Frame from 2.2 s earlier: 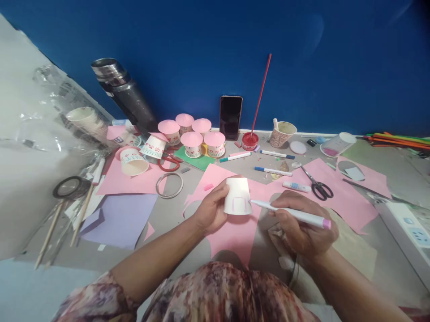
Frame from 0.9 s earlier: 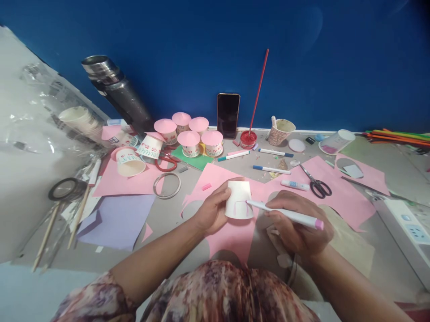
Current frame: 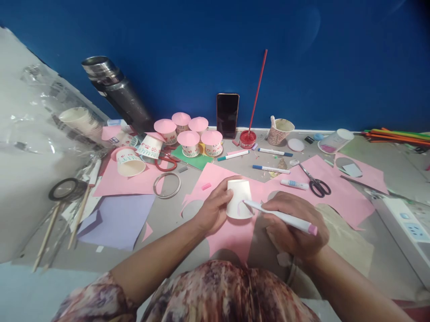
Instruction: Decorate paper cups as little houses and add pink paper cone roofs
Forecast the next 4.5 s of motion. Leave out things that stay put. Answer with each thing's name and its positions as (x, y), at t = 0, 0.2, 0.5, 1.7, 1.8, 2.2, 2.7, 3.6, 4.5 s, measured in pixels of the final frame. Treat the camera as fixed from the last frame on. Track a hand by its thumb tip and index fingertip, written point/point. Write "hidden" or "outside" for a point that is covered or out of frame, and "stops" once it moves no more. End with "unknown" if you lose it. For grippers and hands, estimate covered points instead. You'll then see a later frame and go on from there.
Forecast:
white marker with pink end: (282, 216) (282, 218) (282, 217) (287, 215) (290, 215) (291, 215) (289, 215) (289, 215) (284, 220)
right hand: (268, 212)/(264, 210) (268, 213)/(262, 212) (267, 212)/(262, 212) (272, 207)/(268, 212) (273, 206)/(269, 211) (274, 206)/(271, 211) (275, 205)/(271, 213) (273, 206)/(268, 212) (269, 213)/(264, 215)

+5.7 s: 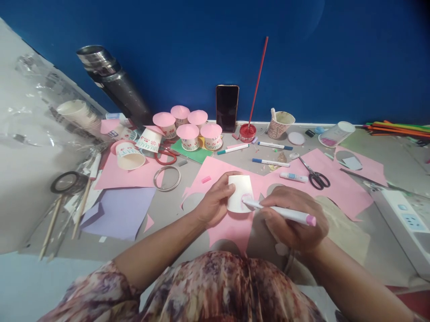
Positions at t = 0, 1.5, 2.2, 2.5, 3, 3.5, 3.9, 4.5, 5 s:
left hand: (238, 186)/(241, 176) (235, 183)/(243, 176) (234, 183)/(243, 176) (232, 183)/(242, 175) (230, 180)/(242, 176) (231, 181)/(242, 177) (231, 182)/(242, 174) (234, 187)/(243, 175) (237, 188)/(242, 177)
right hand: (265, 206)/(262, 209) (264, 206)/(261, 213) (267, 205)/(263, 212) (270, 203)/(264, 212) (272, 204)/(264, 214) (273, 203)/(265, 211) (273, 202)/(267, 212) (271, 203)/(266, 214) (268, 204)/(262, 216)

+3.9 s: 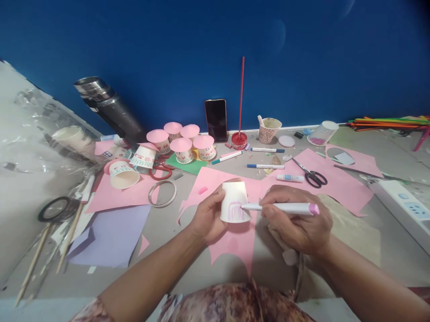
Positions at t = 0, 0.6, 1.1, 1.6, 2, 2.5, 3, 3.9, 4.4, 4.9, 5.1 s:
white marker with pink end: (281, 207) (280, 209) (278, 211) (277, 209) (274, 212) (277, 209) (276, 206) (274, 192) (271, 195) stops
right hand: (268, 202)/(263, 212) (266, 203)/(262, 215) (263, 204)/(259, 217) (262, 204)/(258, 216) (260, 206)/(258, 218) (263, 204)/(260, 216) (265, 201)/(262, 212) (264, 189)/(261, 192) (258, 192)/(256, 195) stops

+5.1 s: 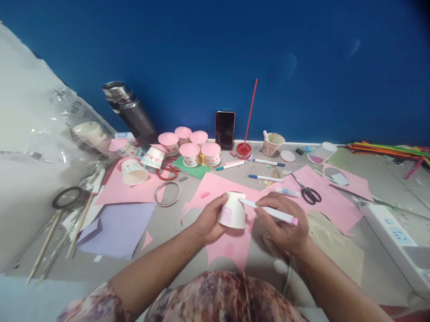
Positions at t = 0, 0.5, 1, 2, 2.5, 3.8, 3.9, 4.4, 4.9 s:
white marker with pink end: (269, 211) (269, 215) (272, 211) (275, 211) (275, 211) (269, 223) (268, 223) (275, 219) (278, 215)
right hand: (258, 206)/(257, 209) (258, 209)/(256, 214) (261, 206)/(259, 210) (264, 204)/(260, 210) (263, 205)/(261, 210) (256, 217)/(255, 219) (255, 217)/(254, 220) (263, 210)/(261, 218) (266, 206)/(263, 213)

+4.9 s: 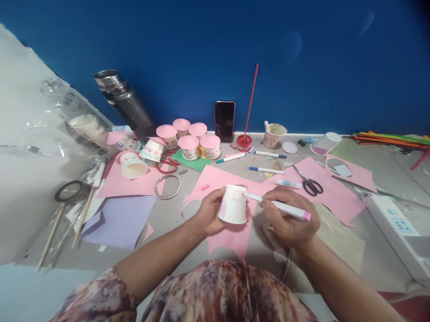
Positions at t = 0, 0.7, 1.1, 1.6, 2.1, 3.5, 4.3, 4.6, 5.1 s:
white paper cup with pink house drawing: (233, 204) (232, 205) (235, 205) (235, 206) (234, 205) (235, 206) (232, 197) (228, 188) (244, 191)
white marker with pink end: (278, 206) (276, 211) (276, 211) (273, 212) (278, 211) (276, 213) (283, 199) (259, 199) (277, 183)
left hand: (230, 187)/(246, 188) (229, 187)/(247, 189) (230, 188)/(246, 189) (231, 188)/(246, 189) (231, 189)/(247, 189) (232, 189)/(248, 190) (225, 182)/(239, 182) (219, 178)/(232, 181) (234, 193)/(239, 182)
right hand: (266, 197)/(263, 204) (264, 203)/(261, 210) (263, 203)/(261, 208) (260, 203)/(258, 210) (266, 201)/(263, 210) (262, 205)/(261, 214) (267, 200)/(263, 196) (245, 203)/(247, 197) (267, 184)/(264, 182)

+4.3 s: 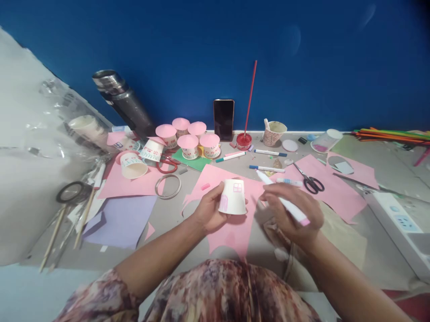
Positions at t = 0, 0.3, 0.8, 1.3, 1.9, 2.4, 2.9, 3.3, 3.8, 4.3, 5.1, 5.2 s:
white paper cup with pink house drawing: (232, 197) (229, 188) (244, 191) (260, 220) (248, 201) (248, 199) (237, 187) (239, 189) stops
white marker with pink end: (284, 199) (259, 199) (277, 182) (275, 190) (283, 178) (284, 178) (282, 204) (279, 205) (280, 205) (280, 210) (284, 207) (286, 208)
left hand: (225, 182)/(239, 182) (219, 178)/(232, 181) (234, 193)/(239, 181) (240, 233)/(255, 195) (234, 220)/(241, 181) (241, 218)/(242, 181) (234, 204)/(232, 171) (236, 206)/(234, 172) (237, 207)/(235, 173) (237, 207)/(235, 174) stops
right hand: (267, 199)/(263, 196) (245, 203)/(247, 197) (267, 183)/(264, 181) (264, 195)/(262, 191) (268, 180)/(269, 175) (273, 179)/(270, 173) (267, 204)/(264, 201) (265, 204)/(261, 203) (266, 202)/(262, 203) (265, 206)/(261, 210) (268, 203)/(264, 204) (270, 203)/(266, 205)

